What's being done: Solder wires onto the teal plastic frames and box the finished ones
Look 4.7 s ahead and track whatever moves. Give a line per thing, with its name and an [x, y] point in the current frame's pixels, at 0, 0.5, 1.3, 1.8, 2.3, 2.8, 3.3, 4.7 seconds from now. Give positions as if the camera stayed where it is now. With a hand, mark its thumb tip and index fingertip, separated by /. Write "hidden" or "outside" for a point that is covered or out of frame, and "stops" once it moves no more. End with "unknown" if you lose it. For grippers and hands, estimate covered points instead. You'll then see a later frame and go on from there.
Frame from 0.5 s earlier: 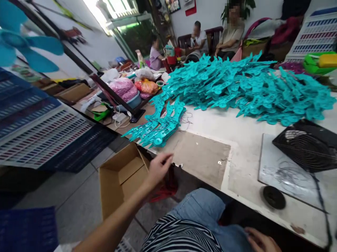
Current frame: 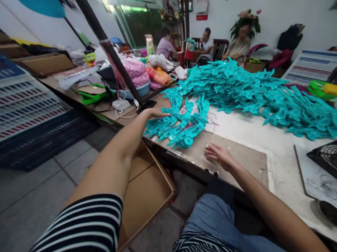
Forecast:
bundle of wired teal plastic frames: [180, 122] [182, 123] [179, 123] [183, 124] [121, 197] [131, 193] [136, 189] [139, 188]
left hand: [170, 115]/[165, 117] [176, 123]/[172, 122] [180, 126]/[177, 125] [179, 130]/[177, 130] [121, 197]/[128, 194] [137, 193]/[139, 193] [136, 186]/[137, 191] [150, 178]/[145, 167]
right hand: [208, 144]/[208, 144] [190, 125]/[192, 125] [189, 120]/[188, 120] [191, 128]/[191, 128] [129, 186]/[137, 180] [140, 183]/[142, 181] [143, 182]/[143, 180] [149, 180]/[150, 172]

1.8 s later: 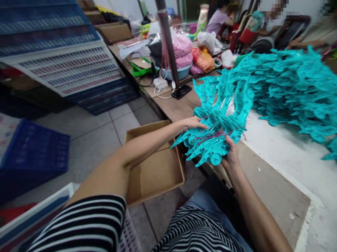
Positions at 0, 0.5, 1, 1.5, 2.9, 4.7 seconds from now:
bundle of wired teal plastic frames: [215, 125] [145, 173] [151, 168] [155, 165] [157, 164] [154, 168]
left hand: [209, 129]/[206, 128] [145, 173]/[149, 170] [156, 171]/[157, 170] [156, 163]/[156, 166] [168, 160]/[166, 148] [151, 156]/[149, 155]
right hand: [224, 134]/[223, 133] [153, 170]/[159, 164] [160, 164]/[161, 162] [162, 163]/[162, 161] [166, 162]/[169, 155] [168, 161]/[167, 151]

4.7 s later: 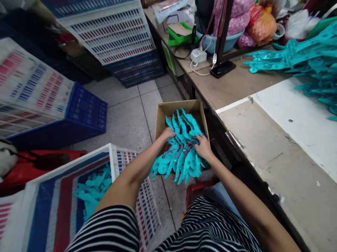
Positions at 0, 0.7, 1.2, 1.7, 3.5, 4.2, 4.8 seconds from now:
right hand: [196, 144]/[194, 134] [195, 141]/[195, 137] [246, 193]/[244, 186] outside outside unknown

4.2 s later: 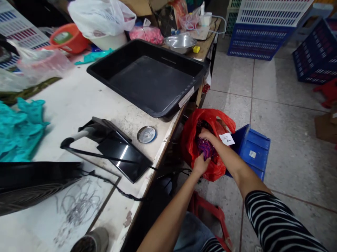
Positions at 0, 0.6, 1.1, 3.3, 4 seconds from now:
bundle of purple wires with white tips: [204, 146] [200, 131] [200, 130] [216, 145] [221, 149]
left hand: [209, 159]/[209, 154] [197, 134]/[192, 128] [195, 135]/[192, 130] [195, 144]/[198, 145] [190, 144]/[192, 143]

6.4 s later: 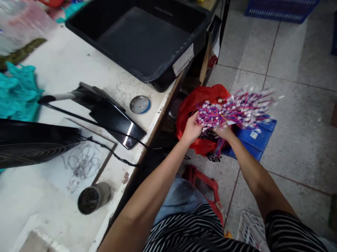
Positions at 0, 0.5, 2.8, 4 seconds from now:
bundle of purple wires with white tips: [226, 112] [218, 107] hidden hidden
bundle of purple wires with black ends: [217, 146] [217, 146] [213, 138] [214, 132]
left hand: [213, 120]/[211, 117] [200, 118]/[200, 114] unknown
right hand: [204, 125]/[206, 118] [210, 142]/[207, 125] [210, 121]/[208, 117] [212, 110]/[212, 110]

